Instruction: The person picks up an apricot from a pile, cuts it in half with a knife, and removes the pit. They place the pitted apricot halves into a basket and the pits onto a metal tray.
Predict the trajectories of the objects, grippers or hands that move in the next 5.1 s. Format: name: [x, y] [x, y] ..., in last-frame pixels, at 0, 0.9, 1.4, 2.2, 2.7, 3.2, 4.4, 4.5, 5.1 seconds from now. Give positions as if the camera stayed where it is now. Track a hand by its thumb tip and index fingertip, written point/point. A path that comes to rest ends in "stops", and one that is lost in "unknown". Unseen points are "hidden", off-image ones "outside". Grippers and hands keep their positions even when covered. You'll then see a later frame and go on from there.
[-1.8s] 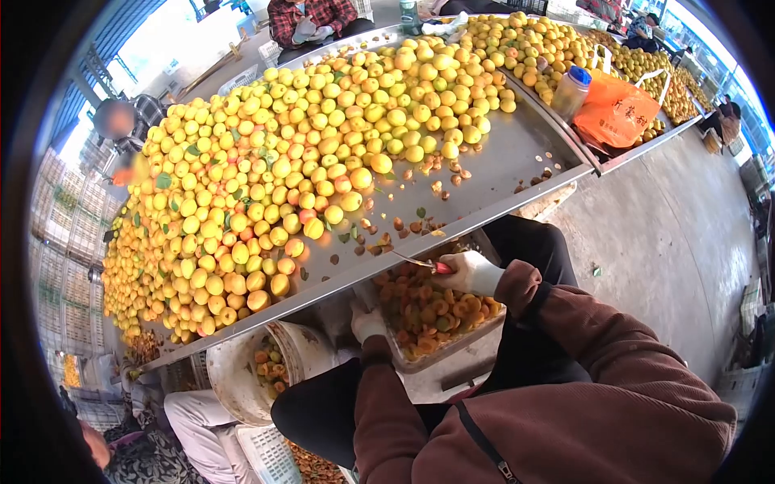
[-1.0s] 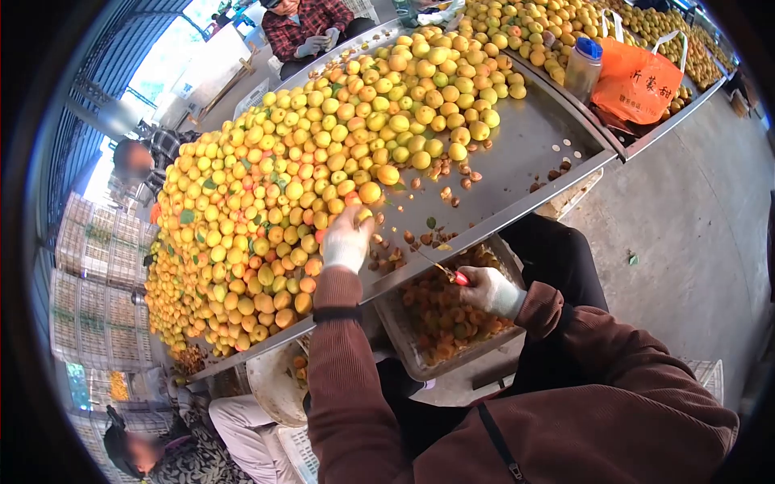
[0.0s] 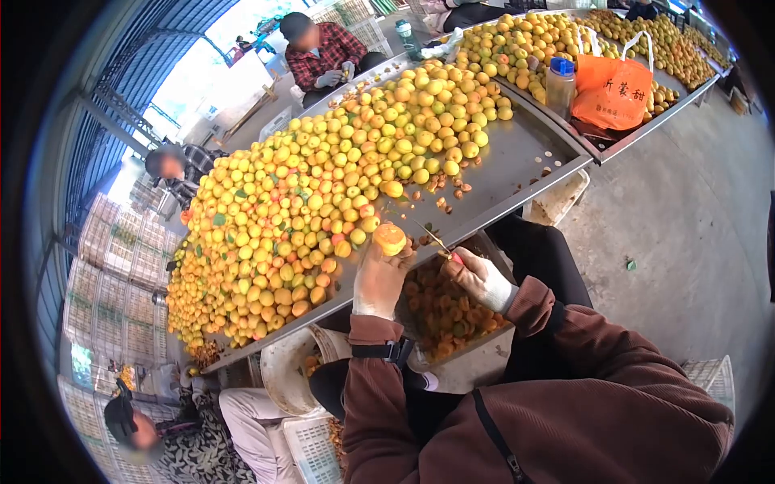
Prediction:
red-handled curved knife: [448, 253] [341, 324] [300, 360] [319, 338] [325, 335] [353, 316] [399, 274] stops
orange apricot: [389, 238] [322, 323] [280, 371] [291, 339] [300, 336] [329, 316] [376, 270] stops
left hand: [373, 241]/[389, 228] [311, 322]/[324, 314] [272, 377]/[277, 367] [282, 349]/[292, 333] [291, 344]/[304, 328] [311, 320]/[329, 307] [355, 270]/[378, 266] [356, 271]/[378, 266] [381, 270]/[375, 260]
right hand: [453, 264]/[443, 263] [348, 337]/[355, 323] [304, 366]/[309, 354] [317, 344]/[331, 349] [324, 344]/[336, 346] [351, 326]/[362, 319] [398, 282]/[407, 283] stops

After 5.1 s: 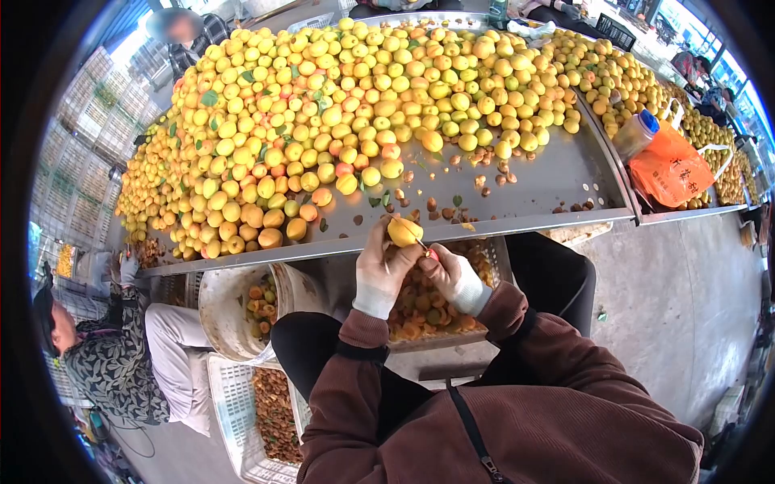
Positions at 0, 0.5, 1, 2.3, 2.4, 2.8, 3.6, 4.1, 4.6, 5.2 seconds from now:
red-handled curved knife: [425, 248] [422, 254] [416, 246] [417, 255] [417, 255] [417, 254] [439, 211] [423, 215] [451, 218] [300, 204]
orange apricot: [404, 231] [404, 239] [400, 231] [401, 239] [400, 240] [401, 240] [419, 244] [422, 248] [429, 262] [260, 277]
left hand: [413, 240]/[404, 223] [394, 234]/[405, 234] [397, 234]/[399, 220] [386, 234]/[401, 231] [386, 234]/[402, 233] [378, 232]/[408, 235] [405, 233]/[425, 239] [416, 241]/[422, 236] [413, 250]/[429, 252] [346, 266]/[371, 264]
right hand: [422, 257]/[427, 263] [420, 262]/[426, 264] [415, 258]/[419, 262] [413, 267]/[423, 263] [411, 267]/[423, 263] [412, 267]/[425, 258] [438, 230]/[446, 233] [422, 229]/[431, 238] [439, 228]/[434, 234] [294, 228]/[291, 213]

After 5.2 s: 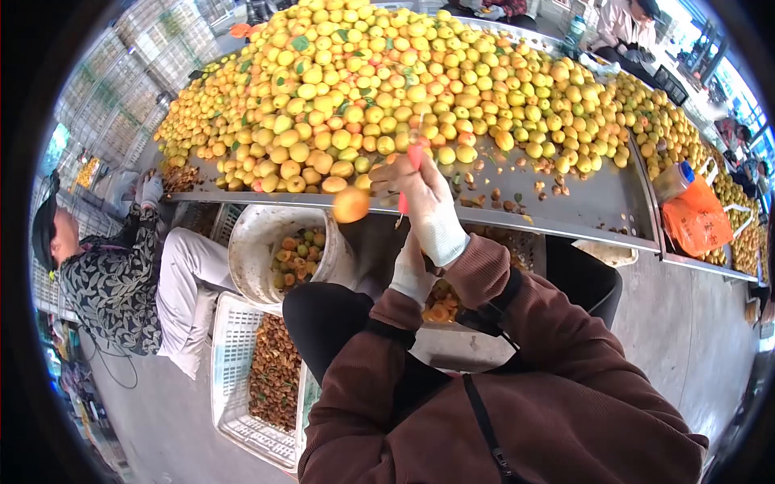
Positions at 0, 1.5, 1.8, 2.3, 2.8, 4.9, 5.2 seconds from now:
red-handled curved knife: [415, 148] [545, 203] [550, 193] [560, 172] [497, 232] [571, 231] [539, 218]
orange apricot: [351, 204] [493, 244] [497, 240] [487, 220] [484, 226] hidden hidden
yellow-green apricot: [466, 154] [466, 154] [466, 154] [466, 154] [466, 154] [535, 193] [497, 213]
left hand: [423, 222]/[445, 227] [488, 221]/[500, 230] [496, 220]/[495, 227] [476, 200]/[494, 207] [470, 208]/[488, 211] [512, 190]/[512, 171] [487, 214]/[497, 194]
right hand: [407, 166]/[400, 155] [531, 185]/[527, 207] [542, 181]/[540, 204] [541, 162]/[534, 188] [493, 237]/[507, 222] [555, 236]/[541, 228] [541, 229]/[521, 232]

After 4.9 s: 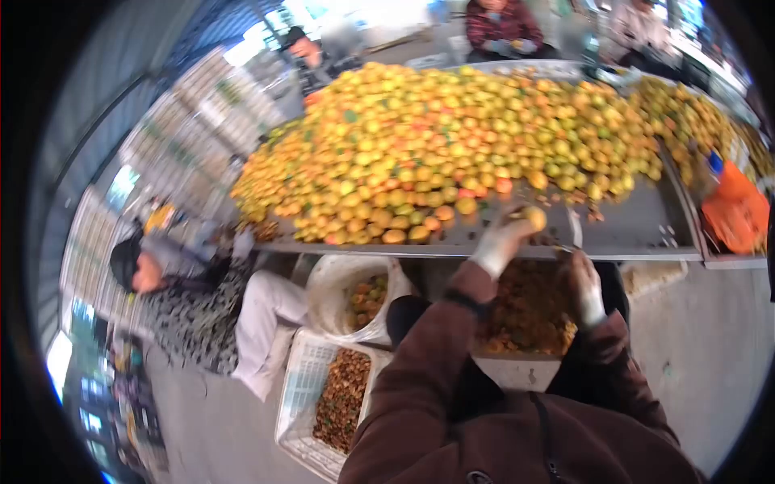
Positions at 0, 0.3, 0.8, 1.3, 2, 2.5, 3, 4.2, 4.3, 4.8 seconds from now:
red-handled curved knife: [574, 246] [525, 242] [505, 247] [492, 241] [501, 239] [490, 247] [495, 257] [460, 260] [460, 262] [468, 267]
yellow-green apricot: [533, 219] [498, 244] [486, 250] [458, 252] [470, 248] [471, 259] [469, 264] [437, 251] [438, 252] [444, 254]
left hand: [508, 222]/[510, 205] [484, 247]/[494, 229] [487, 256]/[489, 235] [464, 252]/[467, 236] [467, 256]/[471, 238] [474, 266]/[480, 243] [474, 267]/[482, 258] [427, 255]/[441, 233] [429, 257]/[443, 235] [436, 261]/[449, 239]
right hand: [558, 254]/[546, 250] [525, 251]/[514, 257] [507, 259]/[498, 265] [495, 250]/[489, 260] [505, 253]/[498, 265] [494, 254]/[486, 263] [489, 266]/[485, 273] [458, 269]/[463, 272] [457, 270]/[465, 273] [463, 275]/[474, 274]

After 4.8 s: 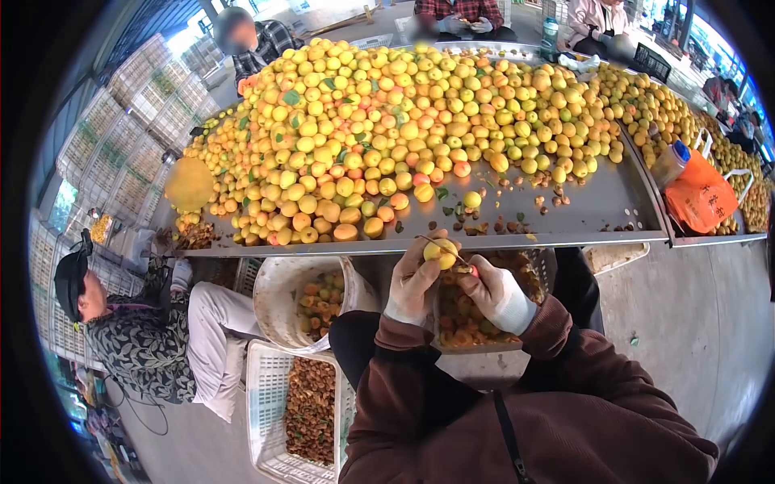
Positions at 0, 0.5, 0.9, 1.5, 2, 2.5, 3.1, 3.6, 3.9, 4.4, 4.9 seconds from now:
red-handled curved knife: [465, 266] [462, 251] [461, 254] [467, 259] [459, 256] [457, 268] [492, 227] [499, 246] [481, 269] [524, 239] [509, 241]
yellow-green apricot: [441, 253] [446, 241] [447, 238] [454, 244] [444, 239] [445, 249] [480, 257] [479, 269] [478, 274] [477, 284] [473, 284]
left hand: [433, 262]/[442, 234] [446, 249]/[443, 223] [440, 235]/[442, 220] [444, 243]/[457, 236] [434, 241]/[452, 236] [423, 242]/[458, 249] [475, 253]/[479, 244] [482, 258]/[490, 252] [481, 273]/[496, 269] [466, 270]/[486, 278] [461, 268]/[481, 268]
right hand: [461, 277]/[470, 274] [461, 266]/[463, 258] [459, 267]/[465, 257] [462, 270]/[467, 252] [455, 268]/[461, 255] [454, 281]/[463, 263] [486, 243]/[493, 245] [503, 260]/[506, 258] [488, 279]/[497, 275] [512, 251]/[505, 248] [495, 257]/[496, 253]

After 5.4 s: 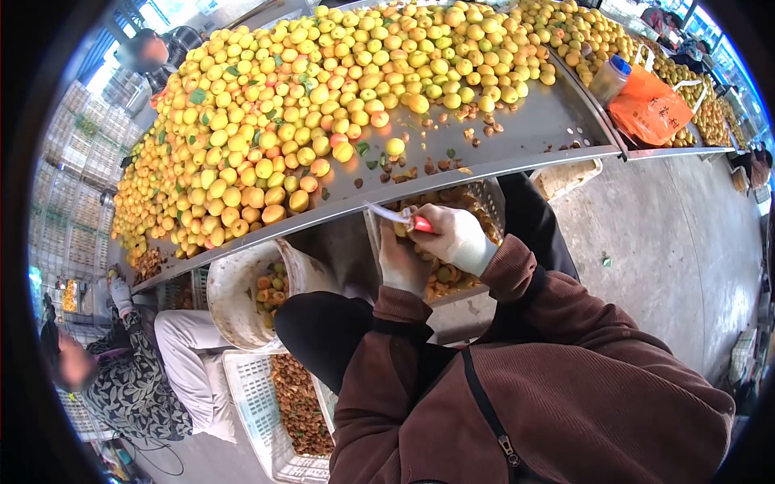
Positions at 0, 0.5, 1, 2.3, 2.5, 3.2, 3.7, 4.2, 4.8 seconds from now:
red-handled curved knife: [409, 221] [429, 192] [428, 209] [474, 159] [468, 177] [483, 151] [479, 157] [469, 153] [469, 154]
yellow-green apricot: [406, 224] [414, 223] [395, 223] [435, 226] [434, 223] [436, 222] [439, 225] [440, 231] [441, 232]
left hand: [386, 219]/[407, 208] [394, 215]/[407, 203] [380, 218]/[399, 203] [416, 218]/[431, 212] [430, 221]/[436, 211] [432, 221]/[430, 209] [447, 231]/[438, 214] [443, 236]/[439, 214] [446, 241]/[445, 217]
right hand: [416, 234]/[420, 216] [425, 209]/[428, 196] [419, 227]/[432, 218] [450, 154]/[453, 179] [439, 169]/[444, 185] [458, 155]/[458, 169] [469, 152]/[477, 175] [448, 157]/[457, 181] [447, 162]/[460, 181]

